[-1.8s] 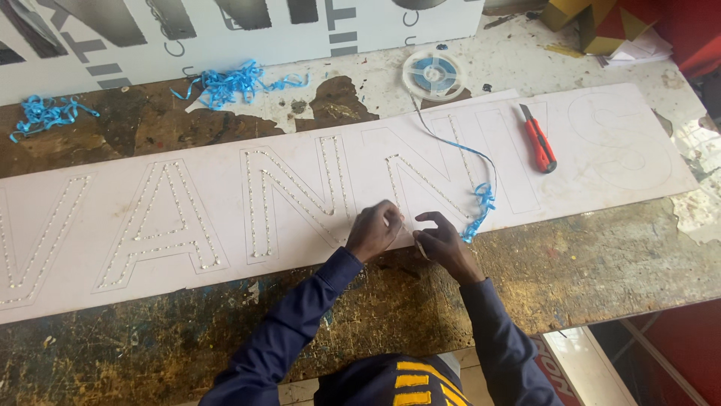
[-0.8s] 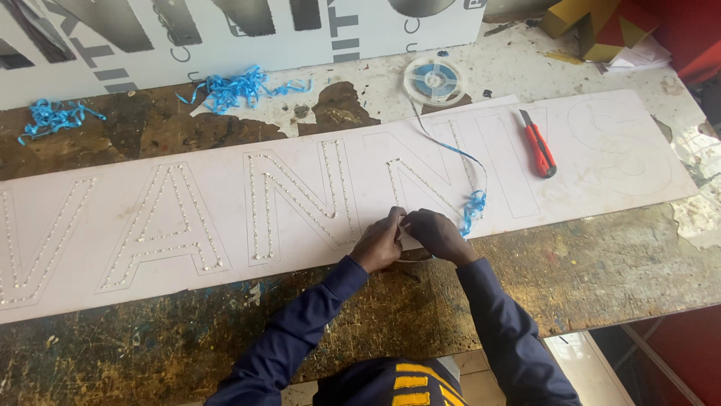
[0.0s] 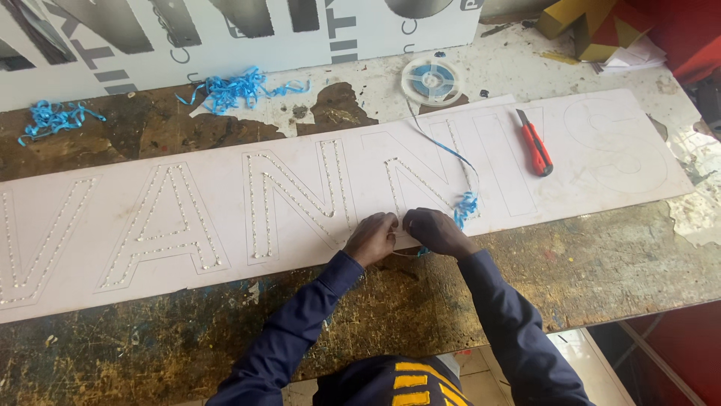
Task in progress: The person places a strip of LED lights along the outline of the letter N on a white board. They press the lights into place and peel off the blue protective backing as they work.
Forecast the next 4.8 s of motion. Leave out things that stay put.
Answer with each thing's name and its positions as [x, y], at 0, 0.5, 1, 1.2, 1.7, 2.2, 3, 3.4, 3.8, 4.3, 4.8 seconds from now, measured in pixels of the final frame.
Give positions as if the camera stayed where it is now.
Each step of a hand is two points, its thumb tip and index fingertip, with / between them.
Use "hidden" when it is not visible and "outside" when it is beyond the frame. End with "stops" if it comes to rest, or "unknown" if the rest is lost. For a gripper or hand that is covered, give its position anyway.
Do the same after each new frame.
white LED strip: [410, 255] [408, 255] [402, 248] [402, 247] [401, 246] [399, 246] [398, 245] [397, 247] [400, 247] [398, 241] [398, 239]
left hand: [392, 234]/[398, 224] [394, 233]/[396, 228] [393, 234]/[386, 230] [392, 234]/[385, 231] [388, 232]/[383, 233] [387, 229]/[381, 230] [387, 233]/[383, 227] [386, 232]/[382, 228] [383, 232]/[388, 234] [386, 227]/[386, 227] [388, 229]/[390, 227]
right hand: [410, 225]/[401, 224] [408, 228]/[405, 227] [406, 229]/[407, 225] [404, 228]/[407, 226] [399, 228]/[407, 227] [398, 230]/[405, 228] [404, 224]/[406, 223] [396, 227]/[397, 225] [395, 231]/[390, 228] [398, 235]/[392, 238] [401, 241]/[392, 238]

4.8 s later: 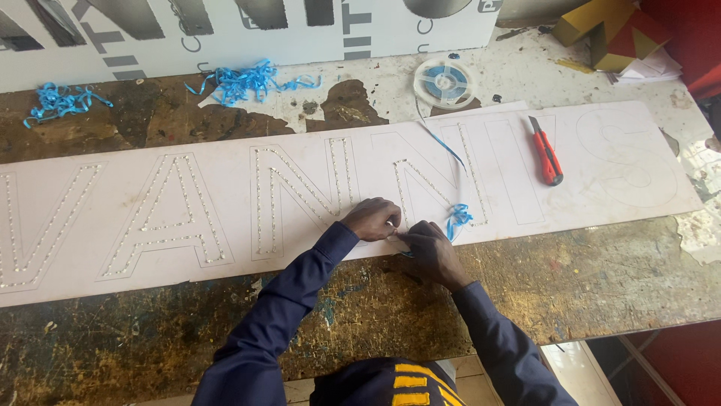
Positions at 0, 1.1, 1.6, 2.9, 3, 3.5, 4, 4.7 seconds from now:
white LED strip: [403, 240] [398, 220] [396, 220] [400, 224] [401, 211] [397, 188] [404, 211] [404, 184]
curled blue backing tape: [457, 219] [457, 219] [455, 216] [447, 214] [443, 214] [421, 214] [403, 208] [403, 190]
left hand: [394, 230]/[396, 227] [392, 224]/[400, 215] [394, 224]/[402, 210] [389, 220]/[398, 214] [390, 218]/[397, 213] [391, 216]/[394, 204] [393, 210]/[390, 205] [390, 171]/[394, 166]
right hand: [407, 243]/[398, 239] [401, 233]/[397, 232] [402, 232]/[398, 222] [413, 229]/[402, 222] [414, 209]/[407, 200] [391, 169]/[386, 160] [402, 245]/[396, 236] [400, 245]/[390, 237]

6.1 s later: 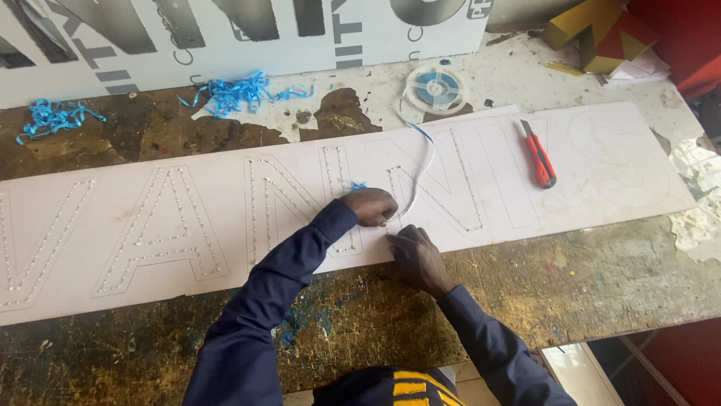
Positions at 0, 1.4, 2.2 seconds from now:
white LED strip: [408, 205] [388, 158] [378, 177]
curled blue backing tape: [358, 187] [397, 187] [366, 136]
left hand: [388, 228]/[385, 223] [383, 145]/[390, 137] [386, 165]/[391, 160]

